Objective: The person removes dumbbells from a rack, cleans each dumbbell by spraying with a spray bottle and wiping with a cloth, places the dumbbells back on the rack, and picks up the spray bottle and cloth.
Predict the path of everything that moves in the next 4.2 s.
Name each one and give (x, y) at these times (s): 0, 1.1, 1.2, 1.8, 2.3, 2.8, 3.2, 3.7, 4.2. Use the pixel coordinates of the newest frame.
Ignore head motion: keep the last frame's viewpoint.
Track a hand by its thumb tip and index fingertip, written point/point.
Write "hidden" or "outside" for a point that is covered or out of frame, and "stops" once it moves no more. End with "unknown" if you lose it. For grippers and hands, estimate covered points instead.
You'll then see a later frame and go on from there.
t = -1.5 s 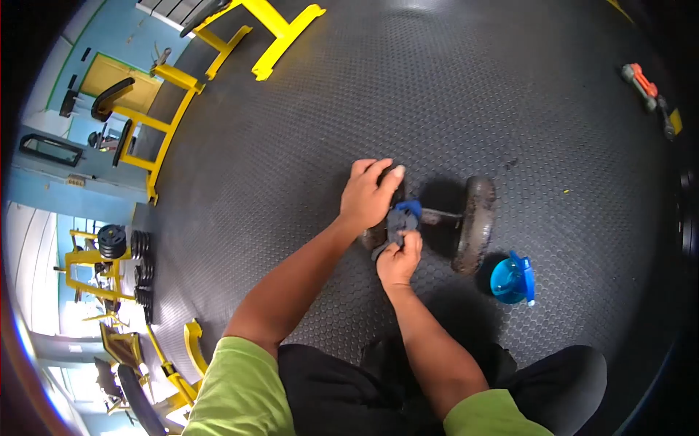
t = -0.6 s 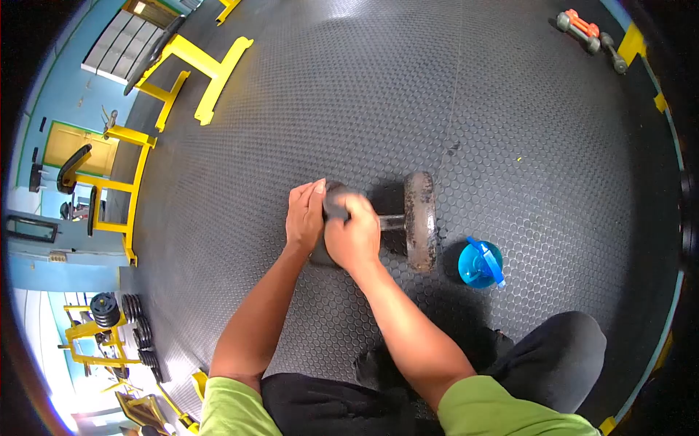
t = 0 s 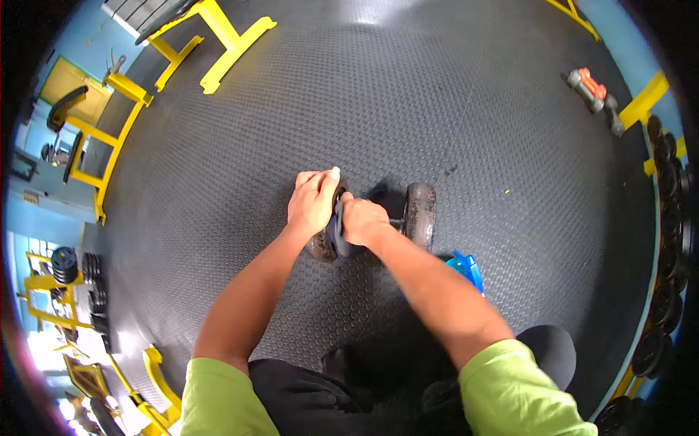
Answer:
large black dumbbell: (382, 221) (365, 225) (364, 227) (366, 228) (359, 223) (363, 228) stops
gray and blue cloth: (342, 227) (391, 241) (379, 249) (388, 211) (383, 204) (378, 197) (383, 306) (453, 184) (438, 217)
left hand: (335, 175)/(331, 174) (341, 187)/(325, 178) (340, 186)/(325, 178) (340, 197)/(324, 186) (339, 202)/(325, 184) (340, 202)/(325, 183) (338, 206)/(320, 185) (449, 246)/(406, 200) (436, 247)/(396, 218)
right hand: (350, 223)/(350, 211) (384, 280)/(387, 267) (388, 286)/(394, 277) (392, 225)/(392, 215) (406, 226)/(408, 224) (388, 254)/(392, 230) (380, 314)/(385, 298) (450, 148)/(449, 164) (433, 178)/(427, 194)

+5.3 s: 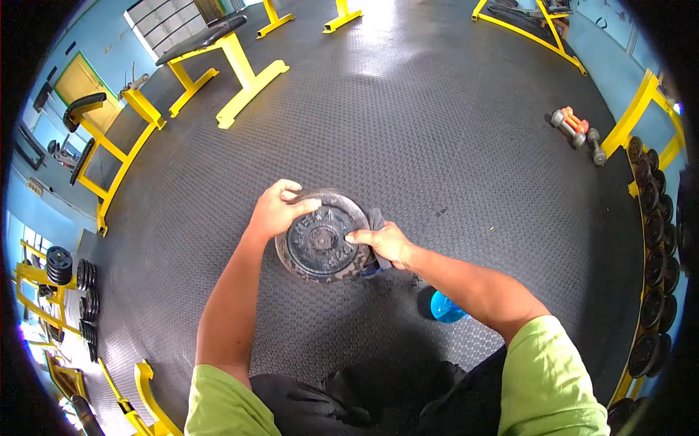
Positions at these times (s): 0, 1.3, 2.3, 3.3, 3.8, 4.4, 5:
large black dumbbell: (323, 237) (311, 197) (311, 197) (311, 197) (311, 197) (326, 198) (331, 194)
gray and blue cloth: (377, 242) (467, 213) (408, 182) (317, 195) (320, 162) (329, 167) (315, 158)
blue spray bottle: (447, 307) (457, 298) (341, 278) (388, 266) (382, 271) stops
left hand: (314, 208)/(300, 190) (463, 307)/(452, 261) (336, 239)/(331, 237) (388, 276)/(378, 251) (302, 225)/(274, 215) (312, 217)/(290, 195) (275, 219)/(265, 212)
right hand: (348, 239)/(349, 229) (444, 205)/(455, 199) (392, 171)/(396, 164) (321, 235)/(312, 211) (323, 182)/(321, 164) (331, 180)/(326, 162) (308, 164)/(308, 158)

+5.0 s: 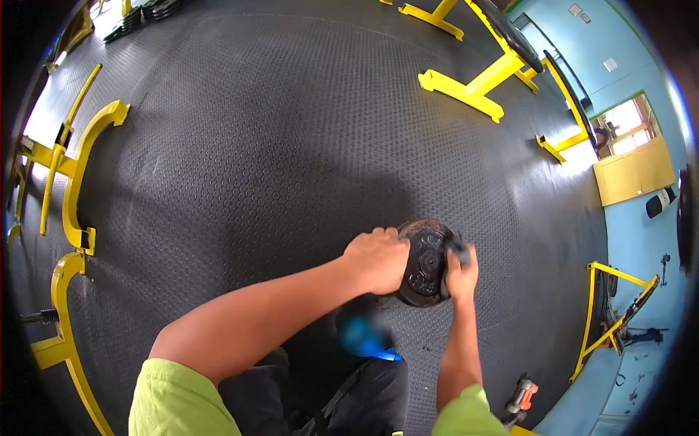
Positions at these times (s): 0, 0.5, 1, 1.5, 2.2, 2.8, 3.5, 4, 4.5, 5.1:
large black dumbbell: (417, 265) (410, 269) (406, 268) (414, 259) (415, 259) (416, 263) (417, 263) (420, 263) (429, 264) (430, 271)
gray and blue cloth: (457, 257) (425, 227) (405, 219) (407, 226) (395, 247) (412, 288) (383, 309) (376, 305) (436, 312) (458, 329)
left hand: (397, 272)/(395, 247) (396, 261)/(395, 233) (375, 243)/(373, 220) (362, 246)/(358, 222) (361, 251)/(361, 226) (382, 283)/(392, 260) (369, 288)/(376, 279) (373, 288)/(379, 279) (404, 286)/(414, 278) (422, 331)/(430, 309)
right hand: (449, 254)/(452, 246) (424, 235)/(429, 216) (389, 224)/(401, 216) (377, 257)/(384, 241) (371, 287)/(376, 263) (410, 314)/(402, 308) (384, 313)/(394, 293) (386, 296)/(395, 282) (444, 313)/(454, 301) (454, 337)/(477, 317)

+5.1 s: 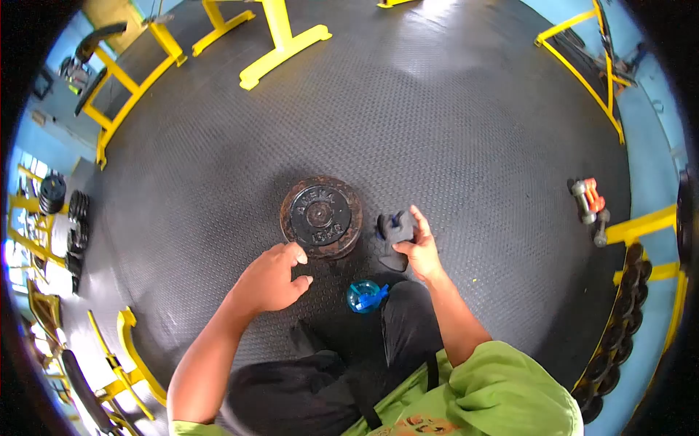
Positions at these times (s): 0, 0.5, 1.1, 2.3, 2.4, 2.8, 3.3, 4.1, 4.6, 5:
large black dumbbell: (321, 219) (321, 219) (314, 218) (311, 201) (310, 207) (282, 230) (292, 249) (253, 254) (93, 121) (613, 206)
gray and blue cloth: (394, 235) (388, 265) hidden hidden hidden hidden hidden (387, 267) stops
left hand: (309, 284)/(303, 263) (364, 317)/(350, 279) (312, 269)/(275, 247) (318, 199)/(308, 181) (321, 204)/(313, 191) (293, 242)/(281, 228) (312, 268)/(288, 257) (332, 280)/(289, 267) (269, 173)/(389, 253) (557, 183)/(544, 163)
right hand: (395, 245)/(405, 210) (392, 270)/(399, 251) (322, 191)/(348, 179) (330, 199)/(328, 197) (331, 203)/(327, 204) (296, 227)/(308, 241) (314, 271)/(324, 271) (304, 259)/(305, 255) (246, 194)/(250, 166) (458, 238)/(450, 226)

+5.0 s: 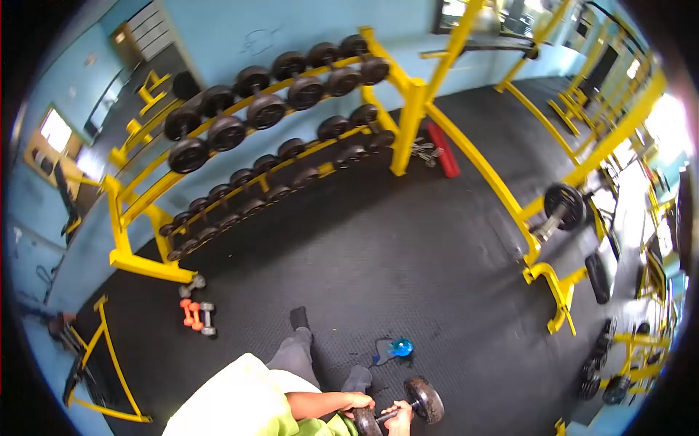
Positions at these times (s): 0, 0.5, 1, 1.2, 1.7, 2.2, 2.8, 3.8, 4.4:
large black dumbbell: (393, 413) (231, 287) (133, 166) (107, 143) (114, 149) (122, 149) (125, 135) (124, 175) hidden
left hand: (373, 410)/(370, 413) (265, 309)/(266, 319) (178, 220)/(175, 236) (145, 188)/(142, 208) (144, 187)/(147, 199) (147, 181)/(152, 193) (144, 176)/(143, 184) (187, 302)/(202, 282) (325, 371)/(351, 356)
right hand: (398, 399)/(395, 399) (295, 297)/(298, 301) (180, 194)/(182, 194) (149, 170)/(151, 169) (146, 167)/(146, 166) (155, 167)/(155, 168) (152, 164)/(161, 162) (234, 358)/(236, 362) outside

